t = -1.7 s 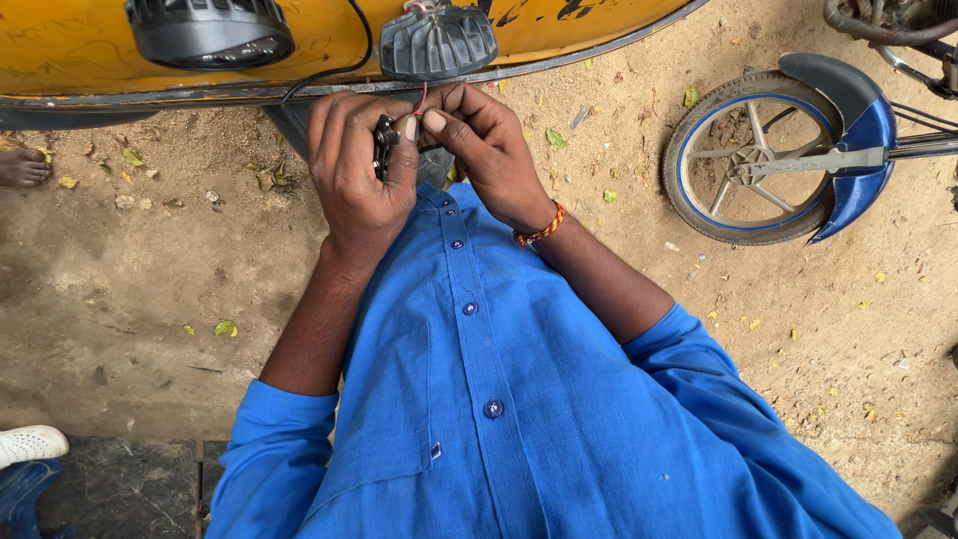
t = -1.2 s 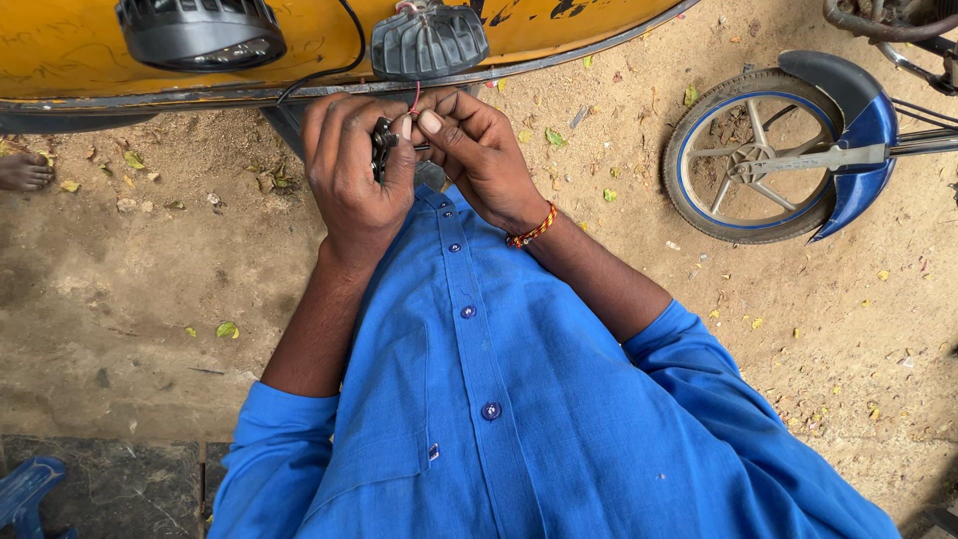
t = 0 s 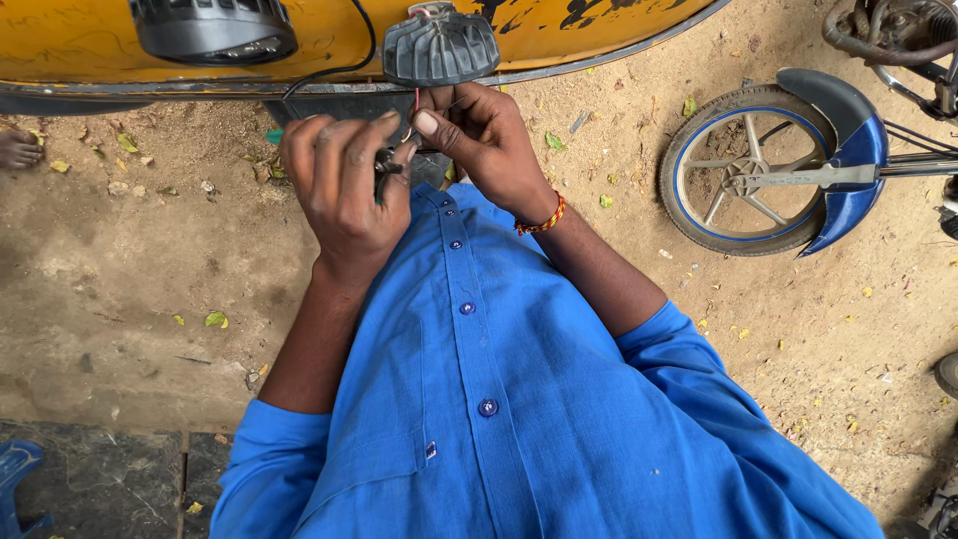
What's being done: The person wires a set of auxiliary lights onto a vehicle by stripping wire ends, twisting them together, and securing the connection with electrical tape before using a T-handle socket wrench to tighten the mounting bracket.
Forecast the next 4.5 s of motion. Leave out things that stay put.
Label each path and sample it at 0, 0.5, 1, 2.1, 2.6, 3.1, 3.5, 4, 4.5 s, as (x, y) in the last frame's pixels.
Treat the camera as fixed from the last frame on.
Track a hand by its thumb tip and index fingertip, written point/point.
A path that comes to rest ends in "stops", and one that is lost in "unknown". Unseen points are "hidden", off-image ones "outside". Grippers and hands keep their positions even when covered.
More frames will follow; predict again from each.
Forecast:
green-handled wire stripper: (374, 159) (389, 209) (373, 204) (377, 237) (357, 156) (361, 201) (364, 233) (298, 142) (356, 246)
thin red light wire: (413, 111) (407, 108) (408, 110) (397, 95) (404, 92) (401, 91) (409, 90) (399, 89) (404, 100)
left hand: (408, 140)/(389, 115) (390, 123)/(406, 140) (353, 168)/(359, 141) (392, 111)/(387, 121) (388, 117)/(383, 97) (397, 110)/(380, 122) (357, 101)/(389, 138) (393, 117)/(384, 109) (376, 132)/(381, 108)

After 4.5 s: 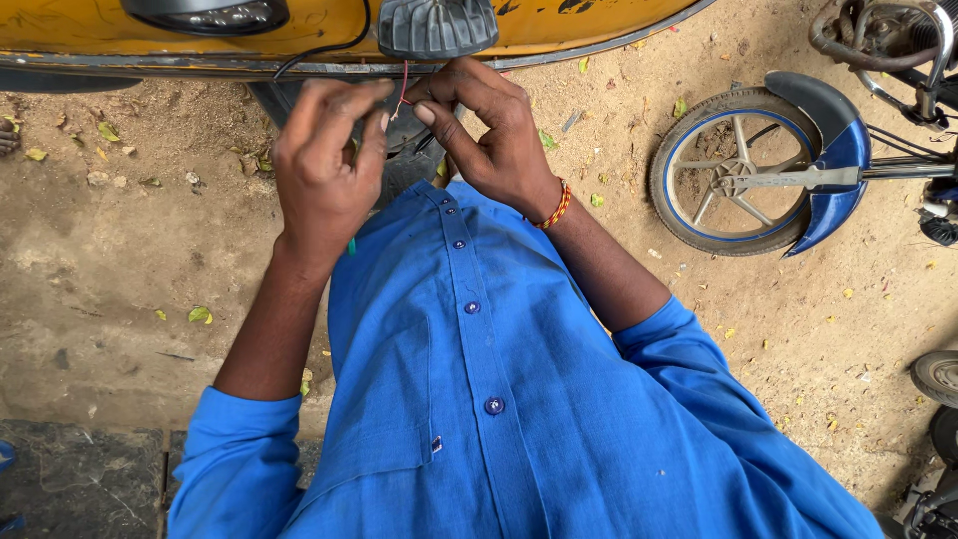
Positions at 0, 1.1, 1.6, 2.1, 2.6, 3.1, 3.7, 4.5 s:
green-handled wire stripper: (350, 237) (265, 132) (343, 245) (265, 106) (343, 250) (270, 127) (350, 256) (360, 222)
black light cable: (329, 48) (317, 49) (319, 47) (316, 57) (313, 53) (308, 57) stops
left hand: (373, 118)/(379, 94) (393, 122)/(383, 101) (382, 121)/(397, 141) (395, 116)/(381, 109) (384, 129)/(367, 118) (394, 114)/(379, 104) (384, 136)/(382, 112) (393, 117)/(406, 103)
right hand: (418, 114)/(416, 99) (421, 118)/(420, 109) (419, 117)/(411, 97) (415, 122)/(410, 103) (417, 118)/(411, 104) (414, 123)/(409, 107) (426, 123)/(420, 107) (420, 130)/(426, 126)

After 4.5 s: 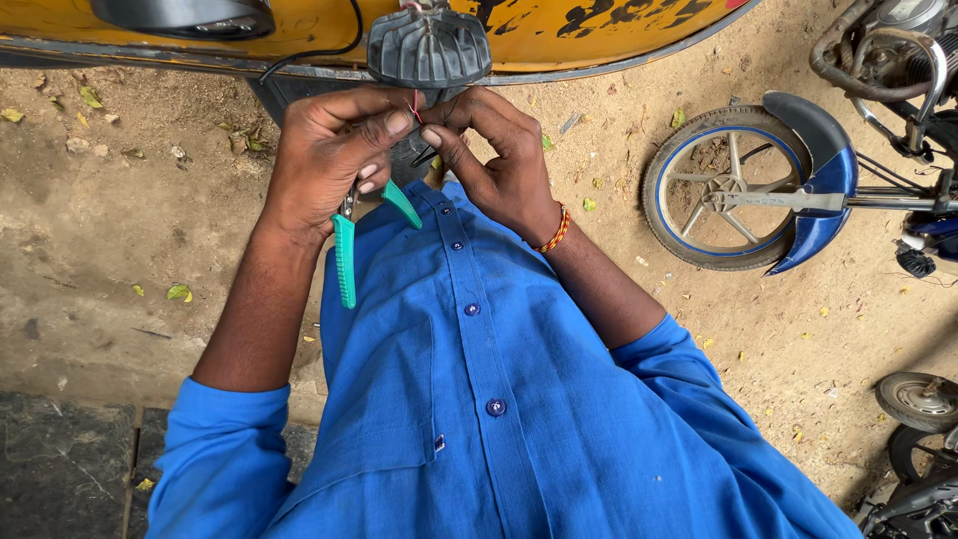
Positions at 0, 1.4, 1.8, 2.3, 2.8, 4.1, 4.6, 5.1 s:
green-handled wire stripper: (358, 222) (343, 388) (370, 418) hidden hidden (316, 135) (305, 153) (305, 153)
black electrical tape roll: hidden hidden (377, 335) (377, 335) (376, 329) (462, 210) (400, 188) (383, 191)
thin red light wire: (415, 106) (270, 133) stops
black light cable: (317, 52) hidden hidden hidden hidden (231, 106) stops
left hand: (401, 120)/(414, 107) (234, 358)/(258, 344) (344, 431)/(338, 408) (382, 377)/(366, 375) (370, 329)/(364, 332) (295, 143)/(284, 140) (316, 180)/(316, 172) (347, 204)/(337, 198)
right hand: (427, 135)/(433, 131) (360, 350)/(348, 328) (388, 404)/(385, 386) (465, 310)/(471, 297) (444, 318)/(450, 311) (461, 210)/(455, 199) (396, 186)/(382, 181) (378, 179)/(364, 174)

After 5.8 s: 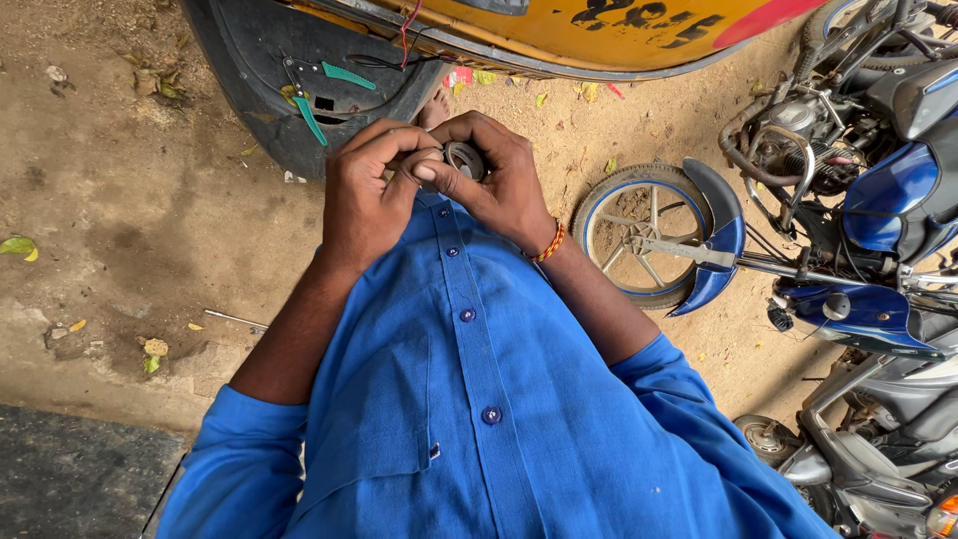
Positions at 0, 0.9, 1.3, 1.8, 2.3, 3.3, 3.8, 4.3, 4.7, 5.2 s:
black electrical tape roll: (461, 162) (478, 159) (489, 124) (459, 115) (480, 123) (441, 158) (450, 121) (412, 138) (446, 133) (440, 100)
thin red light wire: (407, 25) (407, 25) hidden hidden hidden (406, 49) hidden hidden hidden hidden
left hand: (434, 156)/(433, 145) (427, 65)/(395, 16) (414, 83)/(414, 37) (411, 75)/(401, 28) (403, 126)/(385, 116) (395, 70)/(398, 50) (385, 56)/(388, 45) (339, 83)/(353, 70) (385, 79)/(393, 73) (373, 47)/(385, 32)
right hand: (421, 174)/(434, 139) (472, 155)/(463, 159) (475, 121)/(470, 123) (455, 87)/(440, 99) (478, 103)/(472, 110) (417, 155)/(413, 144) (443, 116)/(430, 120) (409, 86)/(400, 89) (439, 120)/(429, 117) (422, 74)/(417, 66)

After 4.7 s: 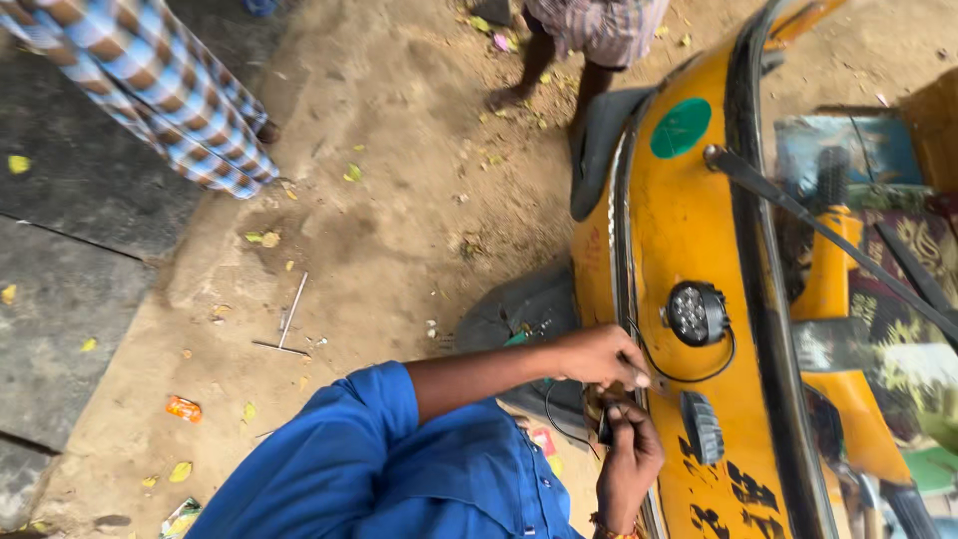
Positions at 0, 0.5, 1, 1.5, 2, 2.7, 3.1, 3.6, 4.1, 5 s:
black electrical tape roll: (608, 427) (635, 418) (665, 408) (663, 406) (675, 425) (655, 423) (673, 371) (692, 422) (659, 411) (683, 381)
thin red light wire: hidden hidden (693, 387) (678, 398) (693, 410) (689, 409) (678, 398) (678, 401) (698, 413) (684, 405)
left hand: (645, 386)/(642, 386) (662, 377)/(668, 379) (685, 377)/(686, 374) (673, 395)/(676, 392) (688, 408)/(687, 401) (670, 400)/(698, 407) (657, 390)/(646, 391) (664, 398)/(653, 395) (678, 406)/(685, 400) (675, 411)/(669, 402)
right hand: (618, 420)/(613, 412) (649, 403)/(649, 397) (662, 396)/(674, 390) (657, 398)/(676, 392) (668, 409)/(677, 409) (686, 415)/(671, 402) (672, 414)/(671, 400) (676, 420)/(696, 420) (667, 425)/(676, 424) (682, 404)/(687, 401)

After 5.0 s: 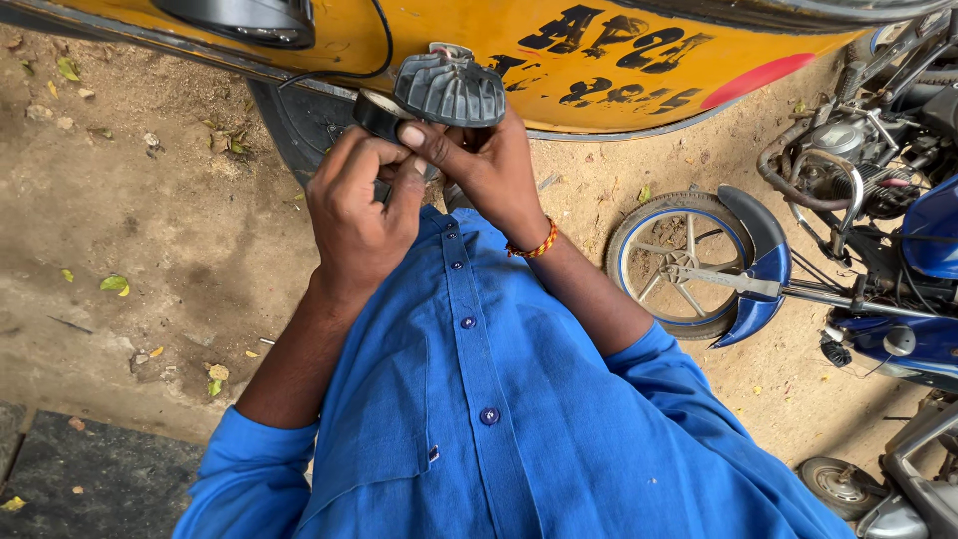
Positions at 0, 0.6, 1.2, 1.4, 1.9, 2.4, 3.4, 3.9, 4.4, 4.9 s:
black electrical tape roll: (383, 117) (425, 148) (373, 123) (396, 134) (425, 150) (436, 151) (449, 149) (469, 155) hidden hidden
left hand: (418, 160)/(401, 166) (384, 152)/(381, 159) (398, 163)/(397, 171) (385, 161)/(386, 171) (388, 149)/(385, 156) (391, 154)/(386, 159) (423, 138)/(419, 120) (442, 131)/(449, 111) (427, 121)/(442, 100) (408, 112)/(416, 80)
right hand: (414, 138)/(422, 112) (437, 159)/(424, 137) (408, 146)/(410, 131) (417, 166)/(403, 148) (444, 151)/(424, 128) (469, 163)/(455, 119) (427, 171)/(449, 146) (443, 183)/(470, 152) (428, 171)/(451, 138) (366, 412)/(374, 373)

